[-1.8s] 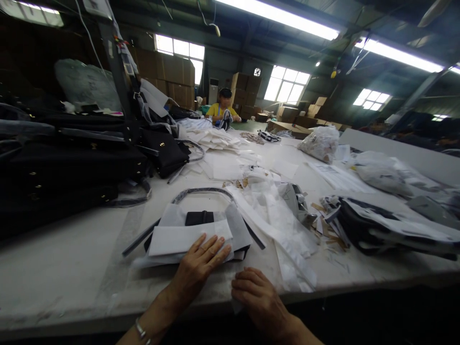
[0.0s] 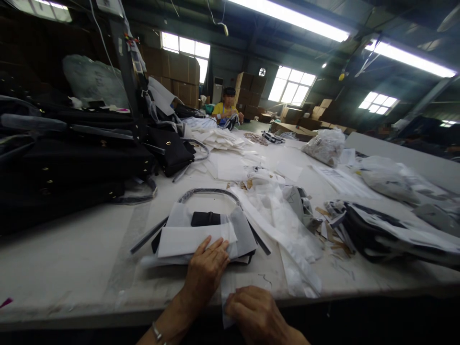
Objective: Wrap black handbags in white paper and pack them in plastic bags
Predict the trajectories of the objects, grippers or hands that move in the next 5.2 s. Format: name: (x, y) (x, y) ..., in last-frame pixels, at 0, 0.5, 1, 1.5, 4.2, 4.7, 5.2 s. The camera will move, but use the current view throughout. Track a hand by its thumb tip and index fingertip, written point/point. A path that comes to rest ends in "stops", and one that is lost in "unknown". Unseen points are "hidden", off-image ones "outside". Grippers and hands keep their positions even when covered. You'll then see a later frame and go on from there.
translucent plastic wrapping strip: (228, 295) (226, 234) stops
left hand: (227, 256)/(231, 257) (224, 254)/(229, 253) (219, 247)/(226, 245) (224, 256)/(232, 249) (230, 257)/(230, 242) (243, 260)/(228, 244) (235, 260)/(229, 242)
right hand: (236, 312)/(227, 322) (229, 236)/(229, 241) (226, 234)/(227, 237) (225, 236)/(228, 234) unknown

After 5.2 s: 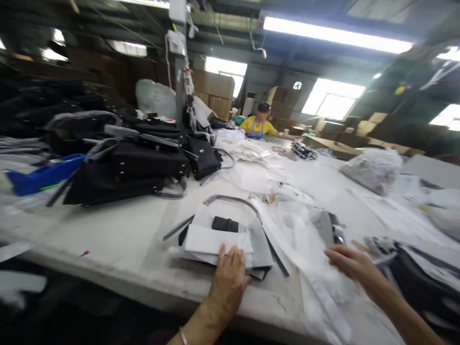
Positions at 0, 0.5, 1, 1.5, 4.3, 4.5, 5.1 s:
bundle of long white plastic strips: hidden hidden hidden hidden (170, 218) (162, 208) (164, 220)

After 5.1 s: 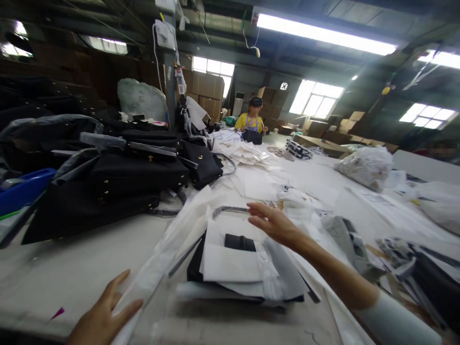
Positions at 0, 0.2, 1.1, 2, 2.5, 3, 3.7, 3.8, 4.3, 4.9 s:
black handbag wrapped in white paper: (239, 259) (239, 259) (248, 273) (248, 266) (249, 269) (247, 276) (248, 279) stops
right hand: (249, 220)/(245, 206) (260, 286)/(254, 242) (286, 249)/(274, 235) (283, 262)/(271, 247) (270, 267)/(263, 252) (242, 298)/(232, 270) outside/(224, 290) outside/(223, 290) (242, 319)/(227, 284) (236, 313)/(227, 282)

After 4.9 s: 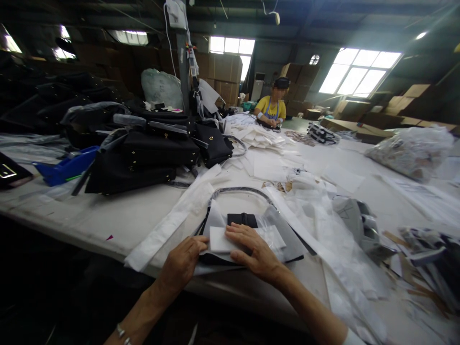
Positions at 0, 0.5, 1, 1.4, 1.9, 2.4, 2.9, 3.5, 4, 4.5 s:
black handbag wrapped in white paper: (243, 236) (244, 237) (242, 238) (237, 237) (234, 237) (228, 238) (232, 237) (237, 237) stops
translucent plastic wrapping strip: hidden hidden hidden hidden hidden hidden (156, 251) (160, 246) (149, 244) (148, 241)
left hand: (199, 248)/(208, 251) (209, 267)/(225, 255) (216, 276)/(227, 257) (218, 276)/(228, 259) (221, 268)/(228, 261) (218, 268)/(229, 251) unknown
right hand: (229, 255)/(224, 235) (224, 262)/(220, 244) (230, 232)/(224, 234) (221, 221)/(225, 218) (218, 212)/(220, 209) (205, 211)/(204, 214) (148, 271)/(149, 254) (161, 241)/(154, 240) (152, 244)/(150, 245) (147, 242)/(157, 235)

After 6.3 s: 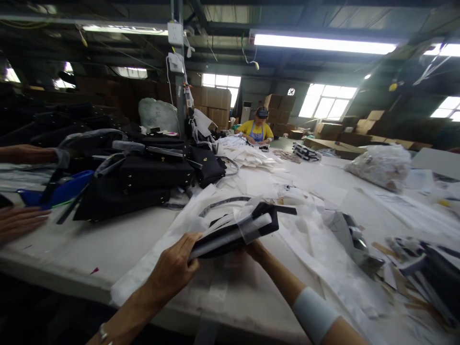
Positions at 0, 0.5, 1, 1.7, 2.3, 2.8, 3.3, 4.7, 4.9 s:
black handbag wrapped in white paper: (234, 232) (236, 245) (233, 251) (228, 250) (235, 240) (242, 242) (248, 240) (253, 250) (253, 250)
translucent plastic wrapping strip: (219, 287) hidden hidden (217, 229) (218, 208) (225, 224) (232, 239) (232, 258) (231, 259)
left hand: (187, 256)/(203, 234) (193, 269)/(212, 250) (208, 283)/(220, 267) (208, 287)/(220, 269) (224, 267)/(234, 252) (226, 267)/(237, 253) (217, 268)/(231, 250) (223, 280)/(236, 267) (224, 281)/(237, 268)
right hand: (232, 229)/(231, 230) (246, 221)/(246, 215) (260, 295)/(255, 302) (213, 215)/(216, 215) (219, 202)/(222, 200) (225, 220)/(227, 221) (232, 254)/(227, 259) (236, 290)/(228, 293) (237, 251)/(230, 251)

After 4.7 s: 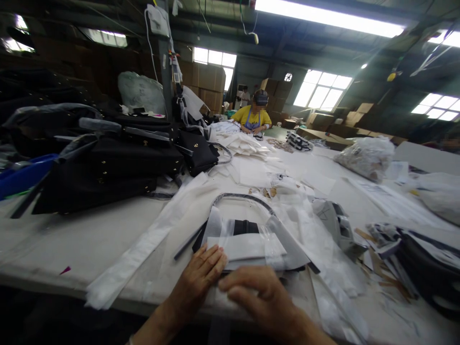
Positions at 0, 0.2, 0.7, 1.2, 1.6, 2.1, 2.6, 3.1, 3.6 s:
translucent plastic wrapping strip: (224, 251) (223, 252) (217, 317) (211, 318) (227, 250) (227, 237) (225, 234) (229, 243) (226, 239)
left hand: (215, 273)/(228, 260) (216, 274)/(230, 261) (216, 277)/(230, 264) (219, 272)/(235, 263) (222, 273)/(222, 251) (223, 251)/(220, 240) (223, 245)/(223, 236) (226, 246)/(228, 244) (235, 269)/(234, 250)
right hand: (229, 289)/(220, 291) (230, 244)/(222, 244) (232, 319)/(218, 311) (222, 324)/(212, 329) (231, 248)/(230, 254) (233, 237)/(235, 238) (224, 237)/(225, 233) (226, 233)/(225, 235) (226, 232)/(228, 231)

